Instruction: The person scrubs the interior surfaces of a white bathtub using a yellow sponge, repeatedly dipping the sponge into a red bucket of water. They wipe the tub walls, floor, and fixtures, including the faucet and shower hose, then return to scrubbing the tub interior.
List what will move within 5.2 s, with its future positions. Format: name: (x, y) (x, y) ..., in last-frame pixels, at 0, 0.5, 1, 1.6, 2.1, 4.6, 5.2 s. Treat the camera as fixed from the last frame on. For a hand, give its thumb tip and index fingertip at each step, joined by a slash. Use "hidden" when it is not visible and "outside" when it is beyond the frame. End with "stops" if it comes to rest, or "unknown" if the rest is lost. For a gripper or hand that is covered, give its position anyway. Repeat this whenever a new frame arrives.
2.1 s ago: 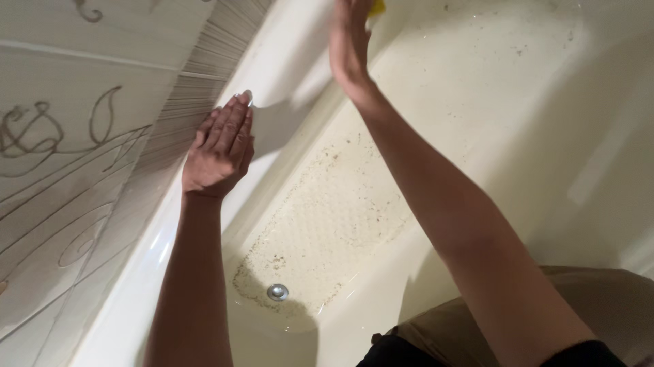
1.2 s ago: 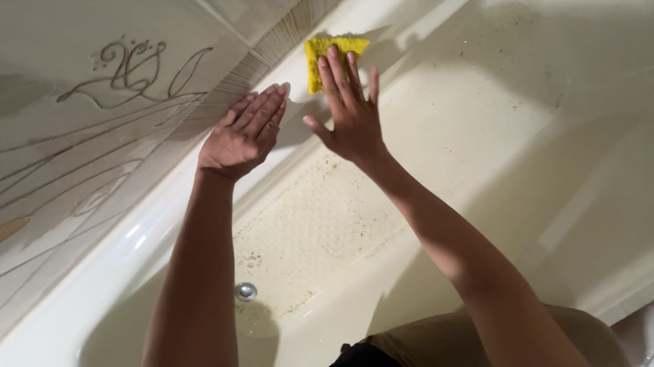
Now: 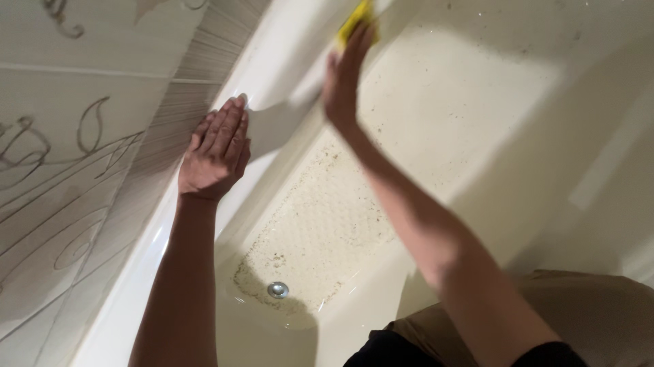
yellow sponge with green scouring side: (359, 24) (352, 25) (277, 135) (263, 198) (303, 145) (300, 4) (498, 97)
right hand: (332, 58)/(363, 23) (310, 33)/(341, 4) (250, 170)/(276, 133) (285, 174)/(275, 179) (316, 127)/(308, 126) (326, 21)/outside (497, 110)/(504, 92)

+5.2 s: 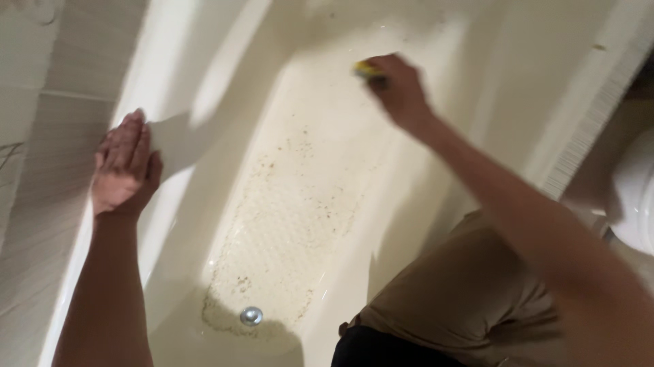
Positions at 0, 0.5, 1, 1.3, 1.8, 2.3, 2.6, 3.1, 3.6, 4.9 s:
yellow sponge with green scouring side: (369, 71) (639, 164) (530, 181) (561, 134) (599, 83) (608, 177) (613, 277) (569, 257) (582, 273) outside
right hand: (373, 83)/(371, 66) (648, 158)/(642, 156) (522, 203)/(521, 181) (533, 164)/(541, 136) (583, 110)/(589, 82) (603, 192)/(615, 186) (611, 277)/(617, 276) (564, 264)/(569, 258) (584, 272)/(582, 273) outside/(647, 237)

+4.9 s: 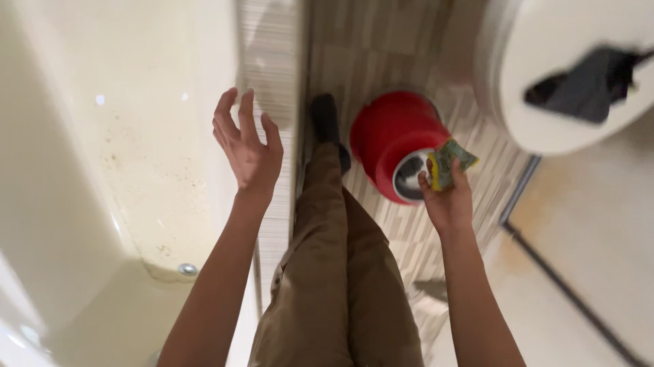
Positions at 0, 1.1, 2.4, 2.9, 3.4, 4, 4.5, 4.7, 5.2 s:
yellow sponge with green scouring side: (450, 164) outside outside outside outside (208, 7) outside outside outside
left hand: (267, 115)/(252, 90) (253, 82)/(206, 65) (248, 80)/(204, 65) (252, 81)/(205, 63) (256, 80)/(209, 64) (259, 78)/(221, 66) (257, 79)/(218, 71) (254, 79)/(220, 73) (238, 82)/(212, 74)
right hand: (462, 158)/(448, 147) (229, 25)/outside outside (200, 4)/outside outside (203, 0)/(215, 5) outside outside outside

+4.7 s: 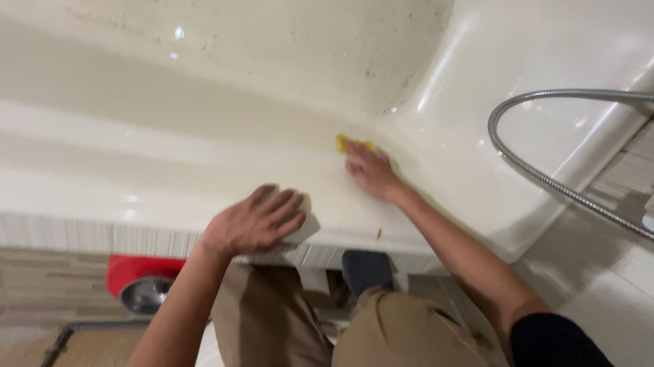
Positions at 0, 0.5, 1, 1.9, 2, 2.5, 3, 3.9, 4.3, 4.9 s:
yellow sponge with green scouring side: (354, 145) (344, 138) (316, 128) (302, 132) (294, 120) (231, 153) (65, 132) (273, 216) (245, 184) (263, 189)
left hand: (292, 245)/(299, 213) (292, 235)/(300, 208) (292, 232)/(294, 206) (283, 223)/(284, 211) (282, 224)/(281, 216) (278, 222)/(267, 223) (288, 236)/(274, 211) (244, 216)/(145, 209) (238, 231)/(140, 215) (235, 229)/(133, 215)
right hand: (356, 165)/(354, 146) (350, 152)/(347, 136) (321, 142)/(315, 125) (303, 141)/(292, 128) (291, 131)/(281, 117) (243, 175)/(217, 157) (94, 151)/(71, 128) (284, 250)/(263, 216) (257, 222)/(242, 180) (271, 228)/(260, 182)

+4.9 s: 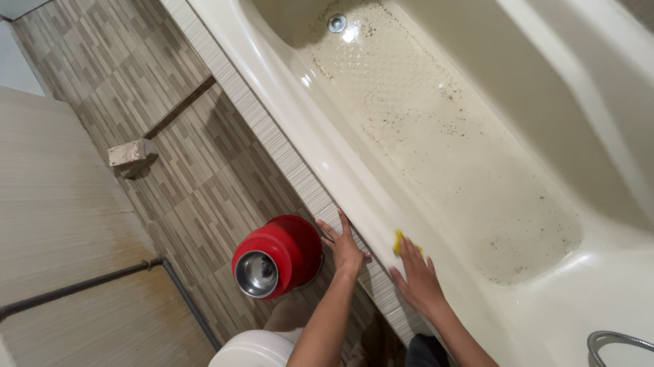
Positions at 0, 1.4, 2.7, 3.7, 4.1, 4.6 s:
yellow sponge with green scouring side: (405, 246) (476, 334) outside outside outside (487, 334)
left hand: (370, 256)/(337, 208) (355, 256)/(342, 208) (340, 246)/(330, 206) (431, 294)/(437, 280) (433, 272)/(437, 261) (434, 275)/(439, 265)
right hand: (392, 271)/(405, 242) (460, 343)/(469, 331) outside outside outside (486, 343)/(483, 333)

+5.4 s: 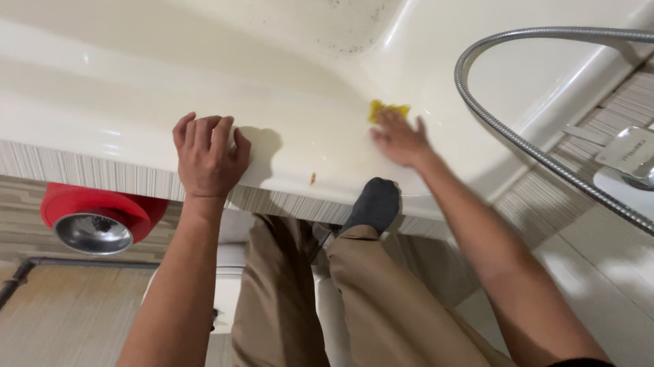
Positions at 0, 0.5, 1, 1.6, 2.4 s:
yellow sponge with green scouring side: (388, 113) (340, 102) (349, 91) (319, 92) (344, 71)
left hand: (233, 130)/(230, 120) (228, 131)/(229, 125) (232, 133)/(234, 123) (221, 133)/(222, 122) (215, 132)/(220, 122)
right hand: (368, 131)/(375, 112) (340, 122)/(342, 100) (349, 106)/(351, 90) (326, 109)/(322, 89) (326, 78)/(333, 68)

